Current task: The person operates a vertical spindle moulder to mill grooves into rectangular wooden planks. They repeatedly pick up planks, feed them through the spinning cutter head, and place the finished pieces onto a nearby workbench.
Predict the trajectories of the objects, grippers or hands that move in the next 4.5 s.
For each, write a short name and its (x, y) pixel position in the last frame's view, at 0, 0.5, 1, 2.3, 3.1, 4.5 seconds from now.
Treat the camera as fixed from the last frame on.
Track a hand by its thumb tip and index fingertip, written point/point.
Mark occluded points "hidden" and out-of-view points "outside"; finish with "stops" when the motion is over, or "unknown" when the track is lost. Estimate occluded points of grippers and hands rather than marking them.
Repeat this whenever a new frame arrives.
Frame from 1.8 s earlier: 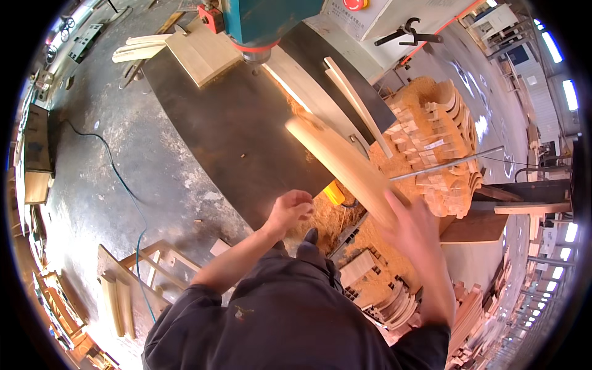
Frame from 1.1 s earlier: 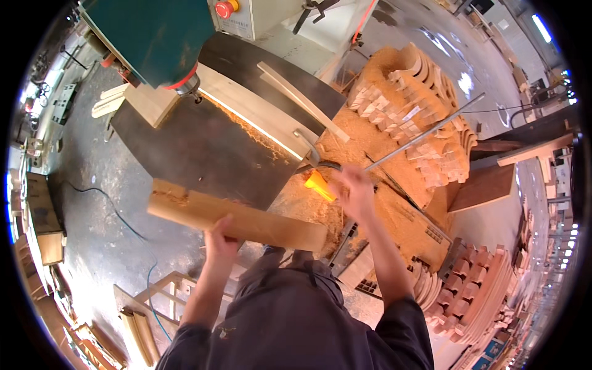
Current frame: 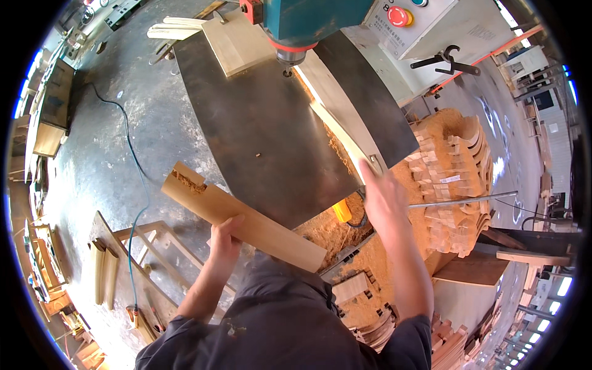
notched wooden plank: (242, 220) (238, 215) (235, 228) (174, 247) (236, 246) (319, 260)
thin wooden spacer strip: (344, 137) (333, 153) (336, 187) (381, 120) hidden (371, 124)
orange air blow gun with blue hose: (135, 317) (135, 317) (135, 317) (135, 317) (135, 317) (134, 159)
left hand: (238, 218)/(239, 205) (235, 214)/(235, 201) (229, 226)/(229, 213) (187, 248)/(172, 240) (186, 276)/(187, 271) (155, 154)/(154, 154)
right hand: (378, 188)/(369, 165) (363, 213)/(366, 190) (369, 235)/(370, 218) (395, 158)/(397, 146) (282, 256)/(265, 248) (318, 307)/(321, 290)

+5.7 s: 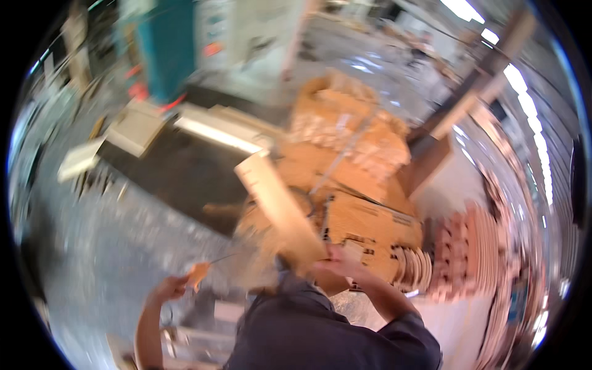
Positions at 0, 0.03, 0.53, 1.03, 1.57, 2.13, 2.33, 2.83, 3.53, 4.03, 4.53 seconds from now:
notched wooden plank: (285, 213) (284, 212) (296, 213) (307, 204) (300, 190) (240, 222) (233, 203) (216, 186) (224, 192) (224, 191) (238, 167)
thin wooden spacer strip: (248, 121) (248, 121) (248, 121) (248, 121) (248, 121) (248, 121) (248, 121) (248, 121) (244, 124) (240, 149) (229, 147)
orange air blow gun with blue hose: (196, 275) (196, 283) (175, 308) (191, 272) (211, 296) outside outside outside stops
left hand: (189, 276)/(192, 288) (189, 283)/(193, 294) (174, 315)/(174, 322) (199, 296)/(193, 277) (211, 315)/(214, 303) outside outside (178, 298)/(161, 292) (219, 187)/(200, 181) (227, 189)/(206, 184) (240, 163)/(222, 155)
right hand: (316, 266)/(309, 248) (317, 267)/(309, 249) (327, 248)/(320, 236) (331, 243)/(324, 230) (328, 238)/(321, 215) (293, 244)/(272, 225) (284, 228)/(269, 208) (249, 208)/(233, 189) (277, 136)/(279, 130) (279, 159)/(274, 155) (256, 154)/(250, 150)

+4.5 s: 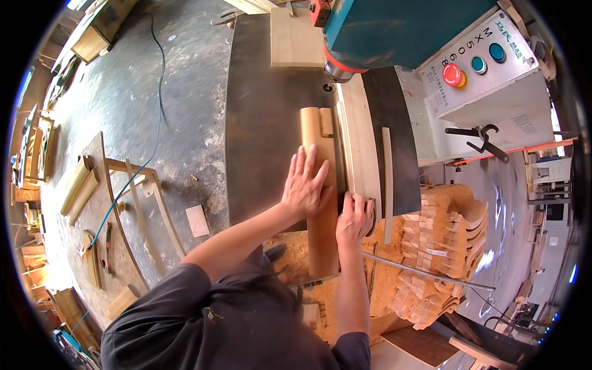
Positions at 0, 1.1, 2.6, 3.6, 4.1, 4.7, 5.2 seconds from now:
notched wooden plank: (321, 190) (331, 174) (331, 159) (330, 155) (330, 151) (328, 145) (329, 144)
thin wooden spacer strip: (344, 157) (341, 140) stops
left hand: (328, 188)/(326, 161) (341, 157)/(334, 130) (337, 151)/(323, 122) (338, 150)/(324, 120) unknown
right hand: (349, 202)/(349, 192) (320, 238)/(331, 224) (322, 224)/(329, 211) (323, 221)/(329, 210) (322, 217)/(328, 205) (322, 210)/(328, 198) (322, 209)/(328, 197)

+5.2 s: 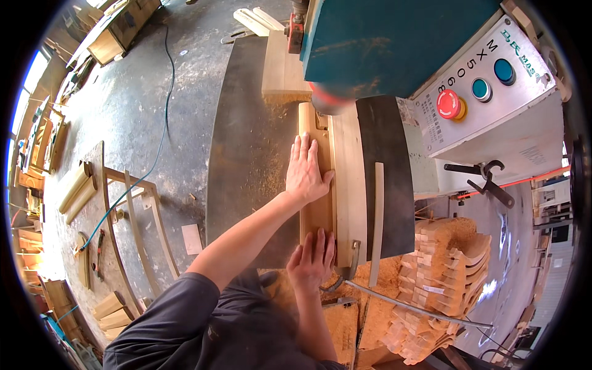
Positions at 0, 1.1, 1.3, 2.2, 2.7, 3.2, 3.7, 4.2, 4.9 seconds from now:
notched wooden plank: (317, 179) (316, 170) (317, 169) (317, 171) (316, 170) (316, 170) (315, 168) (316, 175) (313, 225)
right hand: (304, 246)/(311, 235) (304, 237)/(313, 225) (304, 235)/(313, 224) (304, 234)/(312, 221) (303, 233)/(311, 220) (304, 234)/(311, 221) (304, 233)/(311, 219) (305, 241)/(310, 226) (303, 291)/(321, 271)

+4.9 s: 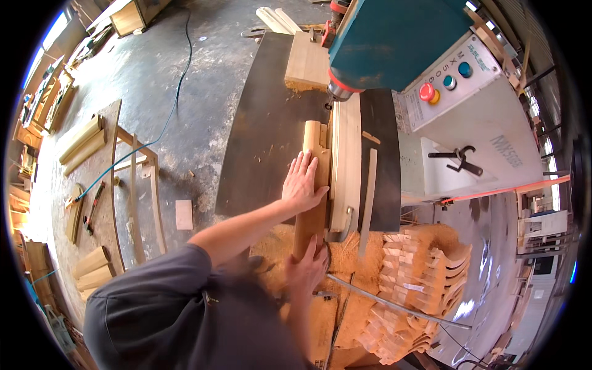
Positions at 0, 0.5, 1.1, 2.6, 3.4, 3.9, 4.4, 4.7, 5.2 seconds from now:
notched wooden plank: (313, 192) (276, 264) (208, 214) (114, 199) (113, 224) (95, 303) (99, 309) (90, 301) (98, 297)
thin wooden spacer strip: (333, 162) (333, 162) (333, 162) (330, 176) (379, 184) hidden hidden hidden hidden
left hand: (324, 186)/(313, 157) (283, 201)/(286, 190) (237, 169)/(237, 164) (194, 200)/(203, 188) (110, 213)/(110, 210) (106, 267)/(112, 269) (113, 293)/(114, 312) (104, 292)/(107, 309) (114, 311)/(113, 318)
right hand: (296, 255)/(315, 236) (287, 303)/(305, 285) (282, 283)/(287, 270) (332, 228)/(336, 222) (378, 229)/(381, 224) (365, 219)/(368, 216) (208, 233)/(203, 231) (194, 233)/(189, 229) (139, 186)/(134, 180)

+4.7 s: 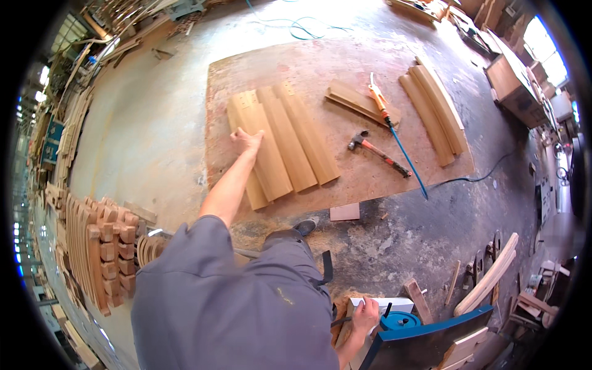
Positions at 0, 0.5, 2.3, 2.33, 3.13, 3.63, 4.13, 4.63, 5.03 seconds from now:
notched wooden plank: (261, 146) (263, 145) (385, 198) (385, 198) (385, 198) hidden hidden hidden hidden
orange air blow gun with blue hose: (378, 98) (378, 98) (378, 98) (378, 98) (378, 98) (386, 86) (491, 222) (467, 313) (452, 316)
plain curved wooden plank: (427, 119) (427, 119) (398, 288) (398, 295) (405, 351) (411, 350) (411, 345) (406, 327) (414, 323)
left hand: (262, 132)/(237, 129) (238, 142)/(227, 136) (415, 290)/(414, 290) (413, 298)/(412, 299) (396, 140)/(391, 138) (379, 90)/(377, 91) (482, 218)/(476, 216) (463, 318)/(458, 300) (442, 317)/(443, 303)
right hand: (362, 303)/(365, 297) (406, 236)/(411, 229) (348, 327)/(375, 344) (347, 328)/(373, 347) (357, 351)/(370, 365) (354, 353)/(369, 366) (365, 335)/(372, 346) (372, 311)/(375, 329) (379, 313)/(382, 328)

